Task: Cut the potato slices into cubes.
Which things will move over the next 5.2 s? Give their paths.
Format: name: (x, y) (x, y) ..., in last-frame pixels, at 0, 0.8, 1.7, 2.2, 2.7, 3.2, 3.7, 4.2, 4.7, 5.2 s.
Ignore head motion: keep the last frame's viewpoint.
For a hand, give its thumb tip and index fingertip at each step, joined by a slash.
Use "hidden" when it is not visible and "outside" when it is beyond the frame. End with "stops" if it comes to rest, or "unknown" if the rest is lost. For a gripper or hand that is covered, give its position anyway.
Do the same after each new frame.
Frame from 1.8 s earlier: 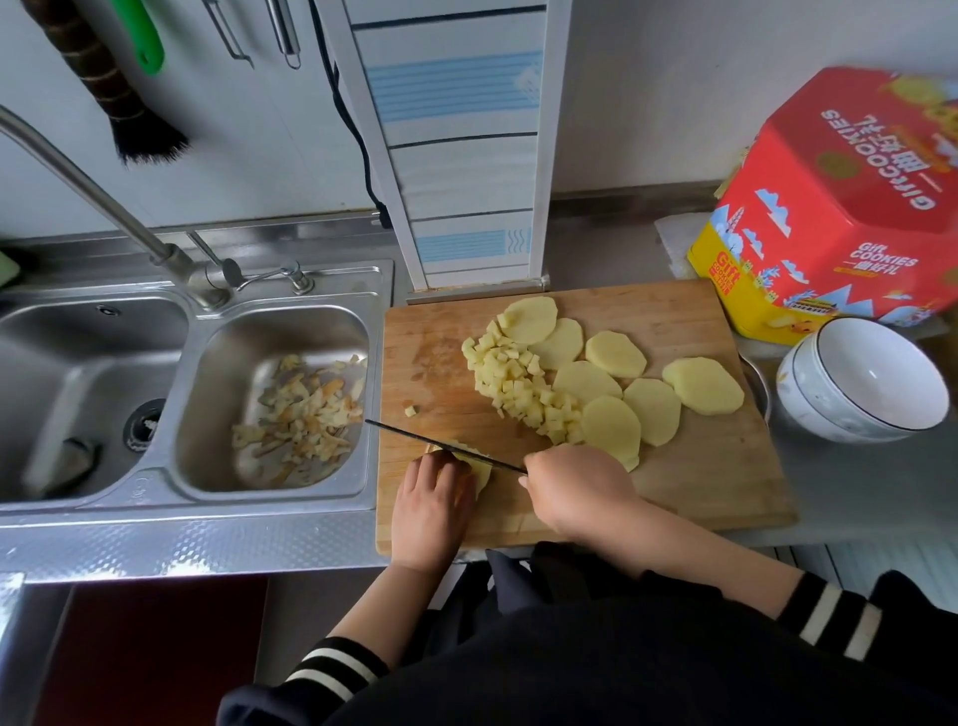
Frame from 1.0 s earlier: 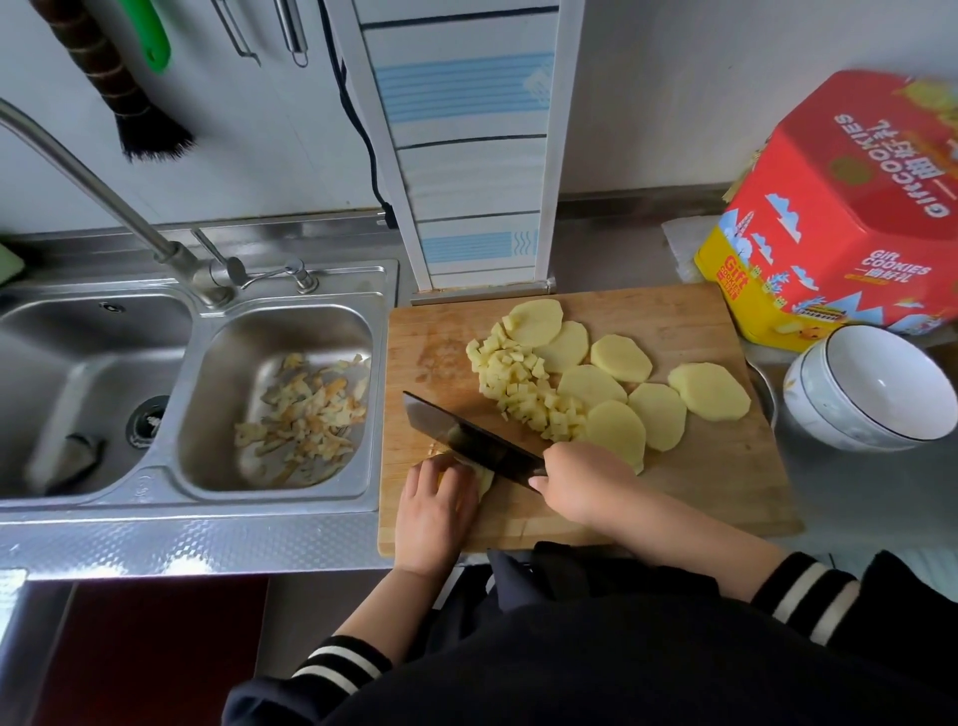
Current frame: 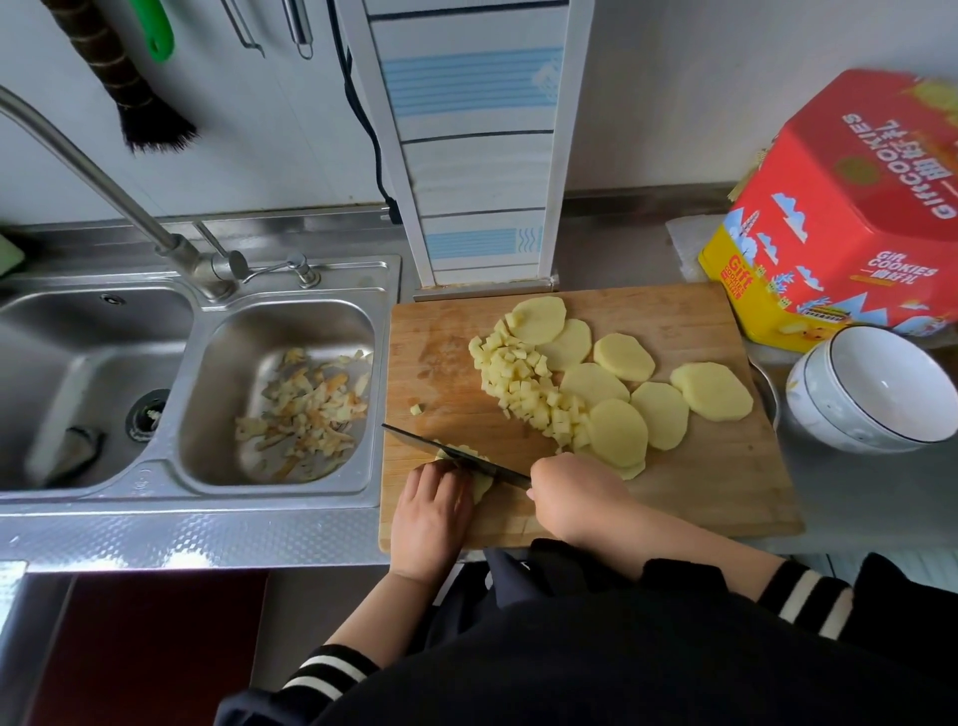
black cleaver: (464, 457) (467, 462) (489, 443) (467, 472) (465, 476) (471, 469) (518, 424) (533, 406) (529, 392) (542, 384)
bunch of potato strips: (472, 475) (469, 481) (466, 484) (464, 492) (462, 491) (467, 493) stops
pile of diced potato: (522, 385) (522, 385) (522, 385) (522, 385) (522, 385) (522, 385) (536, 387) (567, 381) stops
left hand: (466, 484)/(457, 477) (465, 485)/(456, 486) (467, 488)/(458, 487) (463, 496)/(455, 491) (466, 492)/(455, 489) (463, 494)/(453, 492) (447, 455)/(443, 445) (467, 411)/(459, 391) (523, 430)/(507, 391) (524, 415)/(520, 380)
right hand: (550, 487)/(553, 504) (530, 488)/(551, 501) (540, 482)/(555, 492) (527, 500)/(552, 518) (543, 507)/(550, 522) (531, 502)/(549, 513) (554, 466)/(572, 479) (566, 454)/(588, 477) (557, 441)/(579, 466) (565, 436)/(579, 461)

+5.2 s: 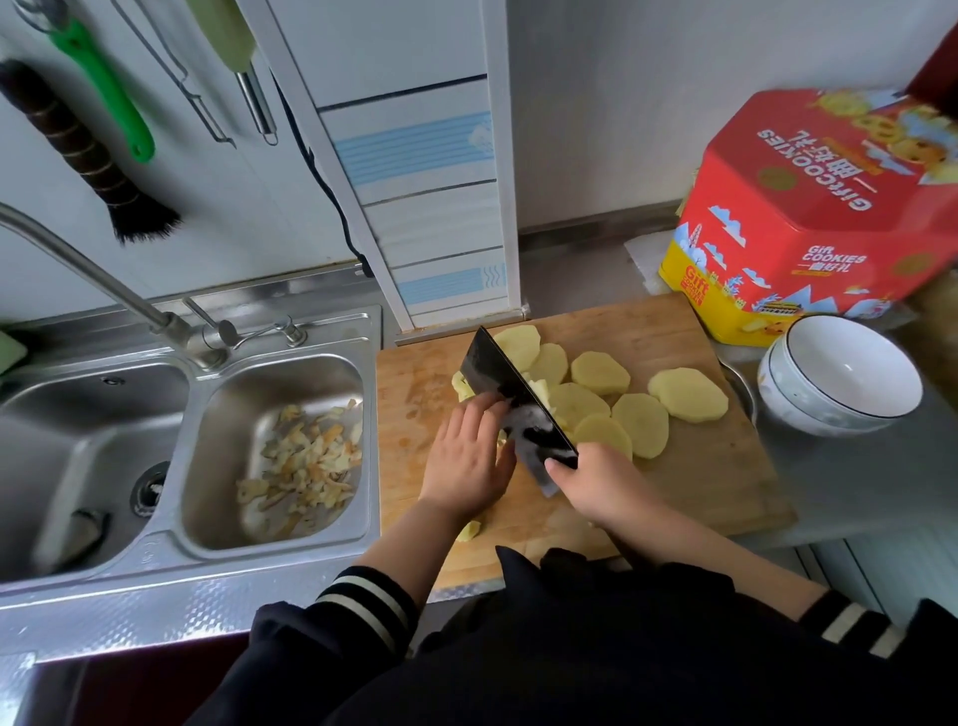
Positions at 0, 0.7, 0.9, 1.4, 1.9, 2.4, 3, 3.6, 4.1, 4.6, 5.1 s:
black cleaver: (519, 409) (520, 399) (506, 420) (542, 442) (558, 442) (569, 439) (601, 414) (597, 418) (597, 425) (555, 412) (480, 469)
pile of diced potato: (512, 400) (512, 400) (512, 400) (494, 371) (493, 373) (488, 376) (494, 412) stops
left hand: (507, 440)/(499, 407) (458, 439)/(444, 408) (411, 366)/(387, 335) (542, 440)/(551, 408) (552, 432)/(545, 415) (519, 405)/(513, 397) (579, 424)/(571, 408) (612, 441)/(618, 388) (517, 425)/(503, 385) (429, 474)/(411, 476) (480, 527)/(441, 503)
right hand: (547, 456)/(565, 479) (547, 452)/(575, 471) (530, 459)/(558, 478) (534, 471)/(549, 436) (556, 472)/(571, 441) (584, 477)/(604, 439) (607, 452)/(633, 412) (608, 470)/(633, 427) (618, 478)/(649, 422) (575, 464)/(599, 445) (530, 496)/(533, 484)

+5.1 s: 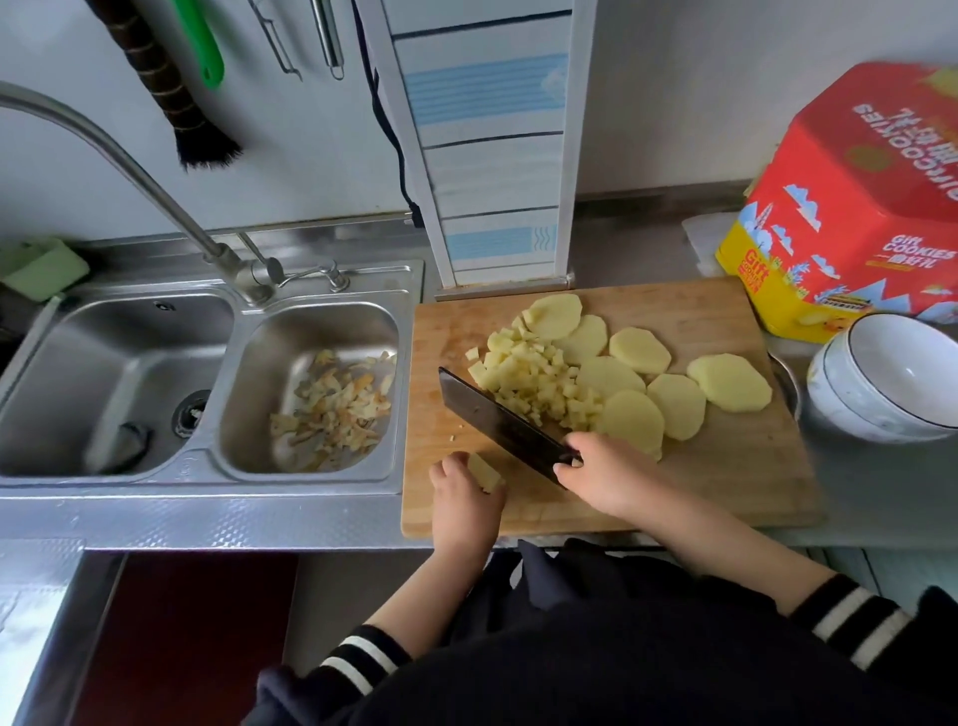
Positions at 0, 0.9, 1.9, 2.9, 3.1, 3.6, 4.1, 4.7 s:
black cleaver: (509, 427) (501, 408) (507, 432) (531, 415) (531, 409) (551, 435) (594, 405) (716, 352)
bunch of potato strips: (484, 472) (496, 448) (500, 444) (545, 366) (545, 366) hidden hidden hidden
left hand: (501, 484)/(465, 456) (504, 462)/(494, 460) (502, 460)/(495, 460) (370, 361)/(373, 353) (423, 295)/(432, 288) (530, 384)/(531, 387) (516, 248)/(517, 254) (573, 348)/(564, 287)
right hand: (555, 458)/(559, 448) (557, 449)/(580, 469) (561, 466)/(576, 483) (567, 446)/(598, 467) (573, 439)/(584, 399) (570, 464)/(583, 413) (625, 443)/(643, 397) (727, 410)/(762, 391)

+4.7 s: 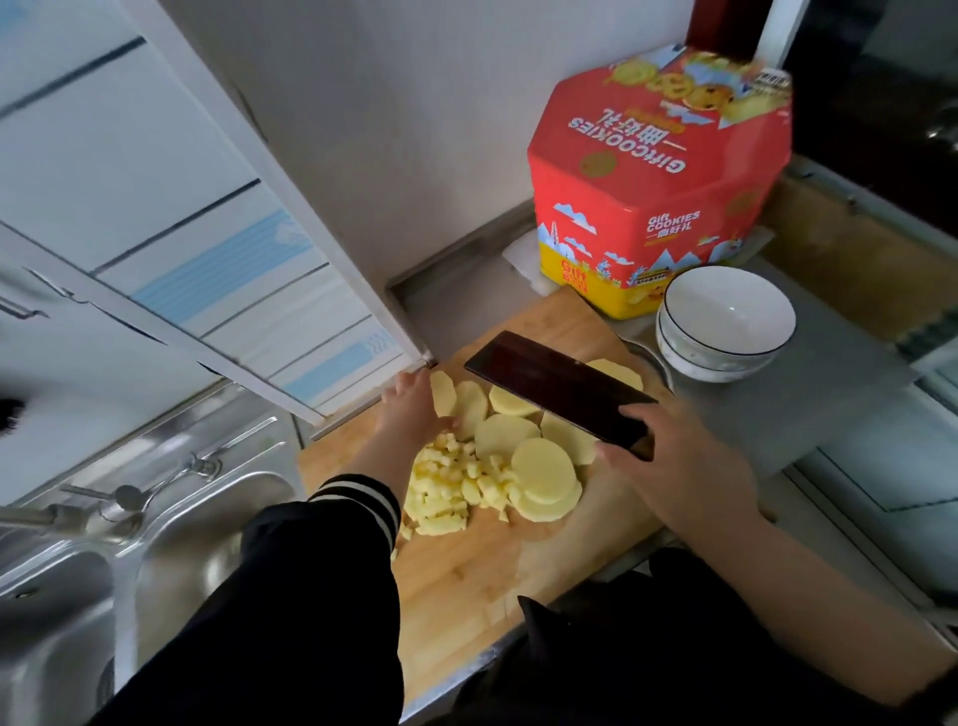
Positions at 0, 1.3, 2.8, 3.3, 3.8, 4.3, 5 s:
black cleaver: (563, 389) (557, 369) (388, 454) (406, 468) (412, 469) (361, 510) (396, 516)
stack of round potato slices: (454, 400) (459, 385) (392, 583) (407, 566) (417, 572) (386, 628) (411, 607)
pile of diced potato: (452, 484) (452, 484) (452, 484) (452, 484) (452, 484) (452, 484) (420, 467)
left hand: (459, 423)/(424, 369) (457, 374)/(448, 359) (422, 595)/(364, 562) (428, 576)/(385, 535) (441, 571)/(403, 540) (409, 626)/(381, 593) (431, 605)/(406, 567)
right hand: (595, 441)/(617, 402) (589, 417)/(614, 386) (457, 491)/(464, 471) (477, 507)/(483, 482) (482, 514)/(487, 490) (441, 540)/(445, 528) (448, 530)/(468, 534)

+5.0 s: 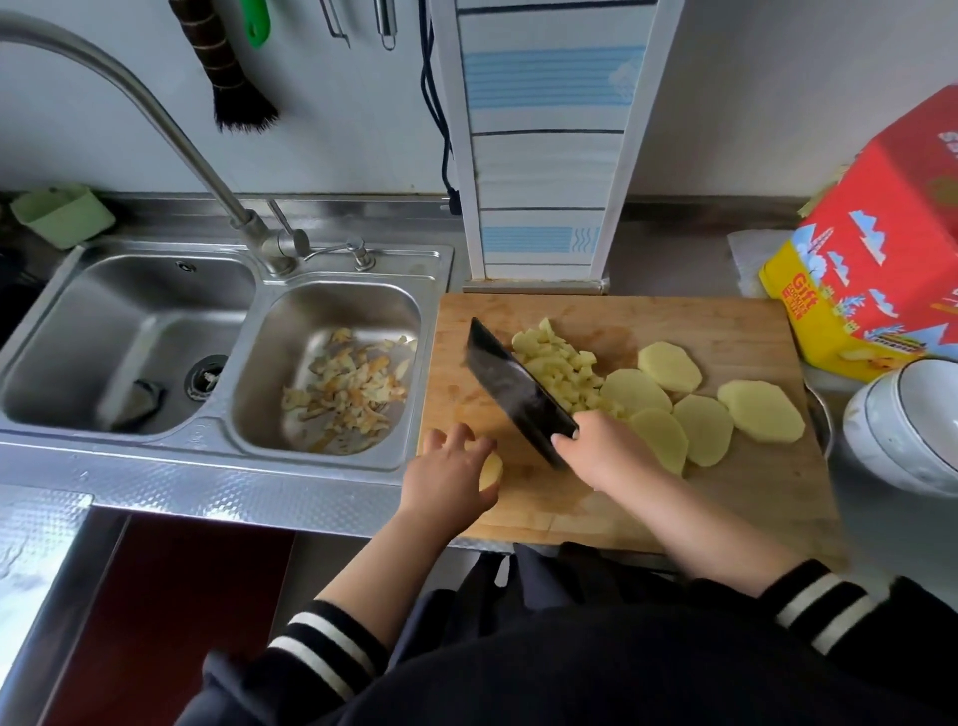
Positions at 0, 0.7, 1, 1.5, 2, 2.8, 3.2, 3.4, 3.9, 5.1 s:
black cleaver: (519, 392) (518, 419) (521, 419) (498, 425) (496, 425) (497, 435) (494, 440) (496, 440) (492, 418) (499, 429)
stack of round potato slices: (484, 469) (500, 459) (508, 458) (514, 463) (513, 463) stops
left hand: (499, 478)/(492, 438) (480, 491)/(478, 428) (510, 482)/(492, 441) (503, 465)/(504, 457) (512, 455)/(503, 456) (502, 464)/(499, 467) (498, 470)/(500, 467) (500, 470)/(502, 466) (496, 484)/(497, 463) (509, 482)/(495, 474)
right hand: (557, 432)/(570, 447) (575, 455)/(593, 478) (579, 453)/(593, 470) (566, 457)/(575, 470) (578, 461)/(576, 471) (565, 459)/(589, 480) (570, 465)/(582, 479) (575, 466)/(580, 480) (601, 459)/(589, 474) (565, 453)/(585, 472)

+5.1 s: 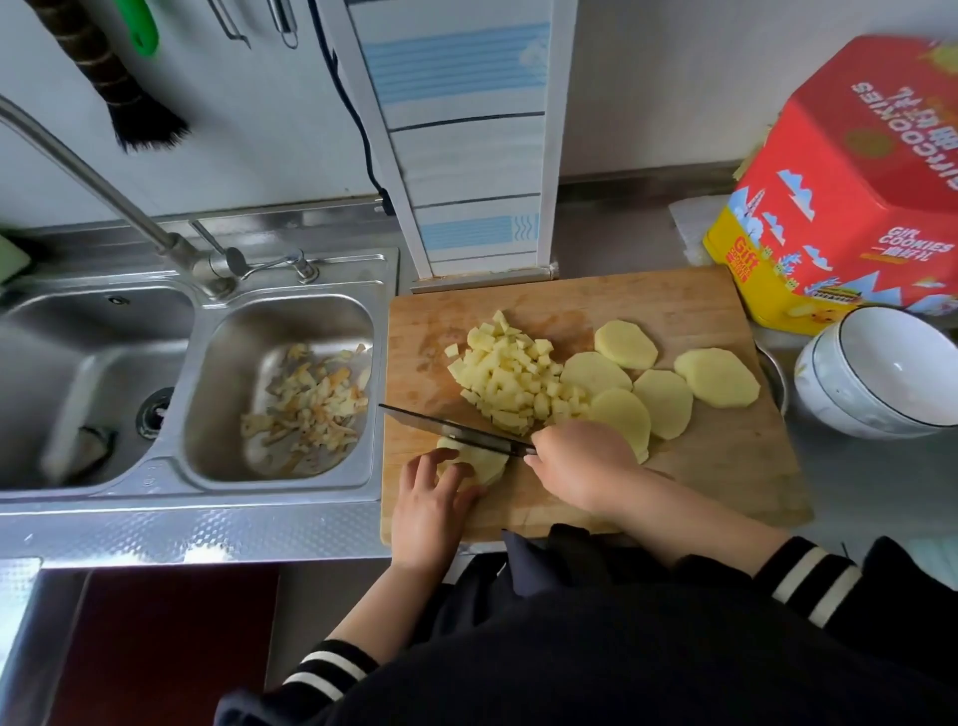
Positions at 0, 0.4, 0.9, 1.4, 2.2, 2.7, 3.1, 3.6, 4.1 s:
left hand: (478, 483)/(465, 476) (473, 486)/(459, 473) (471, 487)/(458, 475) (469, 485)/(455, 477) (470, 494)/(456, 479) (471, 498)/(456, 479) (468, 490)/(452, 465) (468, 505)/(454, 476) (461, 499)/(455, 480)

